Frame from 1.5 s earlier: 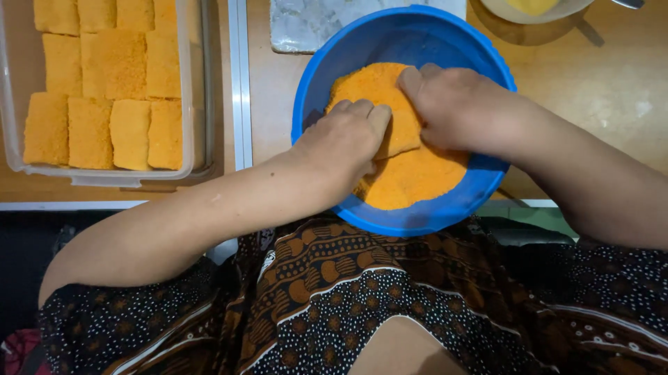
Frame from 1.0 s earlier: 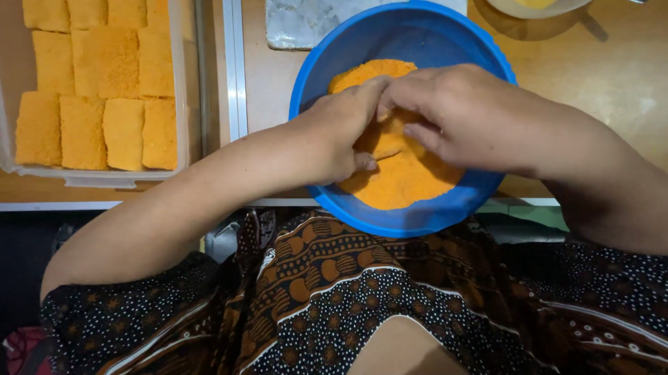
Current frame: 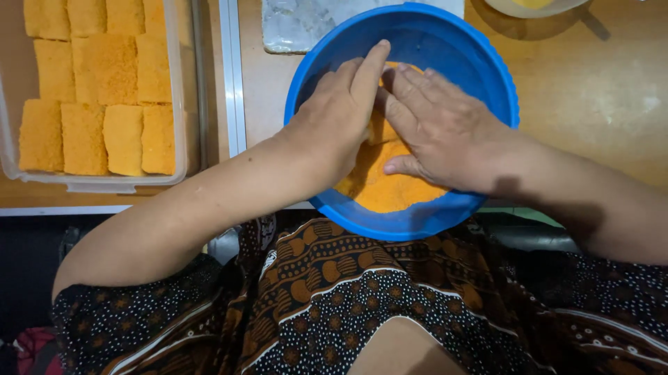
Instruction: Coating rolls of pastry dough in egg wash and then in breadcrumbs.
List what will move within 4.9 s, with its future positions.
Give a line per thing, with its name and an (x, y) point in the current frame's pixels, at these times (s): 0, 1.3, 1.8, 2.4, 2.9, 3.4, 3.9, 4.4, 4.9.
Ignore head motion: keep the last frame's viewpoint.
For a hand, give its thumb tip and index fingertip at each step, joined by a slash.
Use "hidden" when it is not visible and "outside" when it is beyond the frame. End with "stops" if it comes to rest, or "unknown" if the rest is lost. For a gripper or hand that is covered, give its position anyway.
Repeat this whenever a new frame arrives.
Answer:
breadcrumb-coated pastry roll: (380, 125) (426, 125) (438, 147) (411, 137) (250, 101) (52, 65) (80, 73) (92, 76) (99, 72)
left hand: (355, 132)/(384, 44) (389, 133)/(407, 93) (393, 155)/(410, 124) (399, 145)/(403, 115) (294, 81)/(305, 44) (63, 40)/(60, 36) (98, 55)/(89, 49) (112, 60)/(99, 49) (106, 63)/(86, 46)
right hand: (388, 173)/(381, 86) (443, 107)/(434, 81) (455, 121)/(443, 90) (468, 117)/(454, 74) (479, 104)/(462, 65) (494, 91)/(477, 60) (494, 87)/(480, 55) (496, 87)/(482, 54) (494, 94)/(479, 61)

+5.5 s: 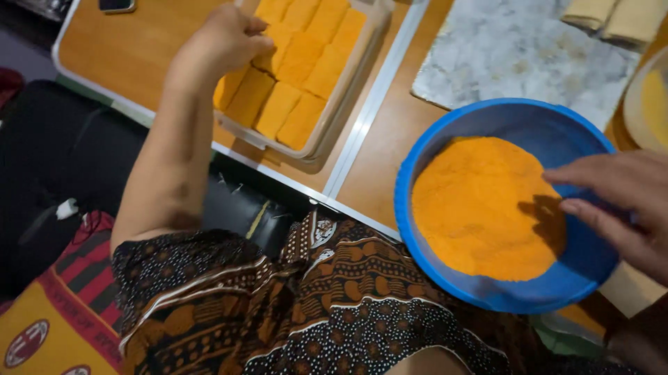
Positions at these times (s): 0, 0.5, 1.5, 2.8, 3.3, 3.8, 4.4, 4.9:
breadcrumb-coated pastry roll: (271, 50) (272, 55) (261, 26) stops
plain pale pastry roll: (589, 12) (589, 12) (589, 12) (589, 12) (589, 12) outside outside outside
left hand: (270, 45)/(261, 28) (279, 36)/(270, 31) (478, 120)/(516, 150) (485, 94)/(539, 121) outside outside outside outside
right hand: (567, 204)/(553, 172) (531, 209)/(523, 192) (486, 211)/(497, 152) (468, 220)/(500, 123) (551, 197)/(574, 182) (560, 197)/(556, 141) (556, 194)/(545, 135) outside

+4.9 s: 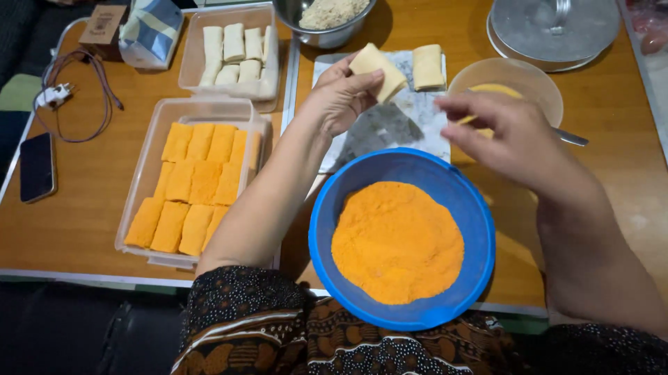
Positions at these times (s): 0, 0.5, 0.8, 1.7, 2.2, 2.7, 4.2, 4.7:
plain pale pastry roll: (378, 73) (400, 121) (399, 130) (408, 148) (408, 147) hidden (475, 116) (490, 112)
metal fork: (564, 135) (564, 135) (564, 135) (564, 135) (564, 135) (564, 135) (478, 126) (505, 95)
left hand: (377, 71)/(372, 50) (380, 102)/(383, 93) (382, 119)/(387, 107) (390, 160)/(396, 129) (391, 150)/(388, 115) (338, 117)/(345, 97) (372, 151)/(396, 142) (373, 152)/(397, 143)
right hand: (443, 136)/(434, 110) (416, 112)/(407, 102) (414, 127)/(403, 106) (411, 152)/(403, 130) (416, 147)/(410, 127) (505, 114)/(511, 102) (539, 126)/(528, 122) (573, 103)/(557, 92)

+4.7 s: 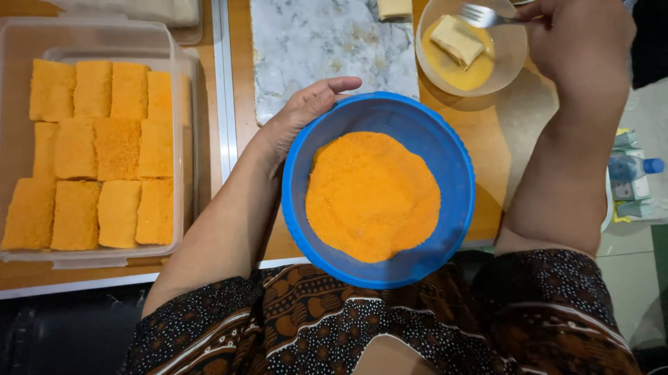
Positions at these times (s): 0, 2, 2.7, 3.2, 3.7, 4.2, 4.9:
plain pale pastry roll: (456, 42) (488, 29) (496, 47) (496, 47) (496, 47) (496, 47) (469, 72)
metal fork: (499, 19) (513, 19) (518, 25) (523, 30) (526, 40) (537, 43) (521, 69)
right hand: (542, 34)/(528, 20) (527, 40)/(524, 32) (526, 40)/(523, 32) (529, 37)/(521, 30) (537, 43)/(531, 35) (550, 55)/(539, 42) (537, 73)/(525, 65)

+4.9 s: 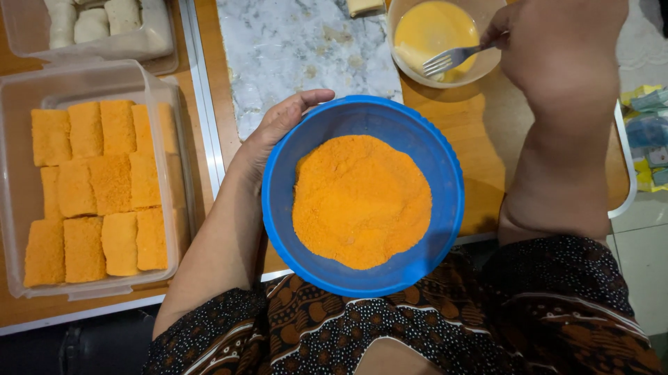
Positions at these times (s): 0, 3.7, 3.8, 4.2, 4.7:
plain pale pastry roll: (420, 63) (436, 55) (436, 55) (432, 29) (426, 58)
metal fork: (467, 53) (481, 53) (481, 52) (458, 41) (431, 28)
right hand: (514, 46)/(500, 40) (521, 21)/(510, 13) (521, 21)/(510, 13) (503, 23)/(495, 17) (488, 25)/(473, 21)

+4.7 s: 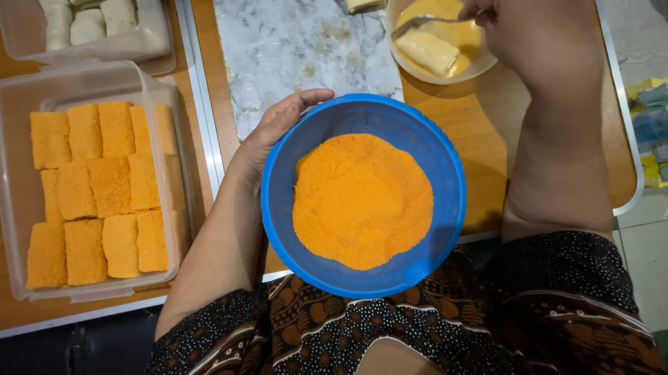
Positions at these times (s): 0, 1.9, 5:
plain pale pastry roll: (428, 51) (414, 34) (426, 24)
metal fork: (433, 19) (445, 39) (490, 45)
right hand: (492, 14)/(477, 11) (492, 22)/(487, 17) (535, 24)/(535, 22)

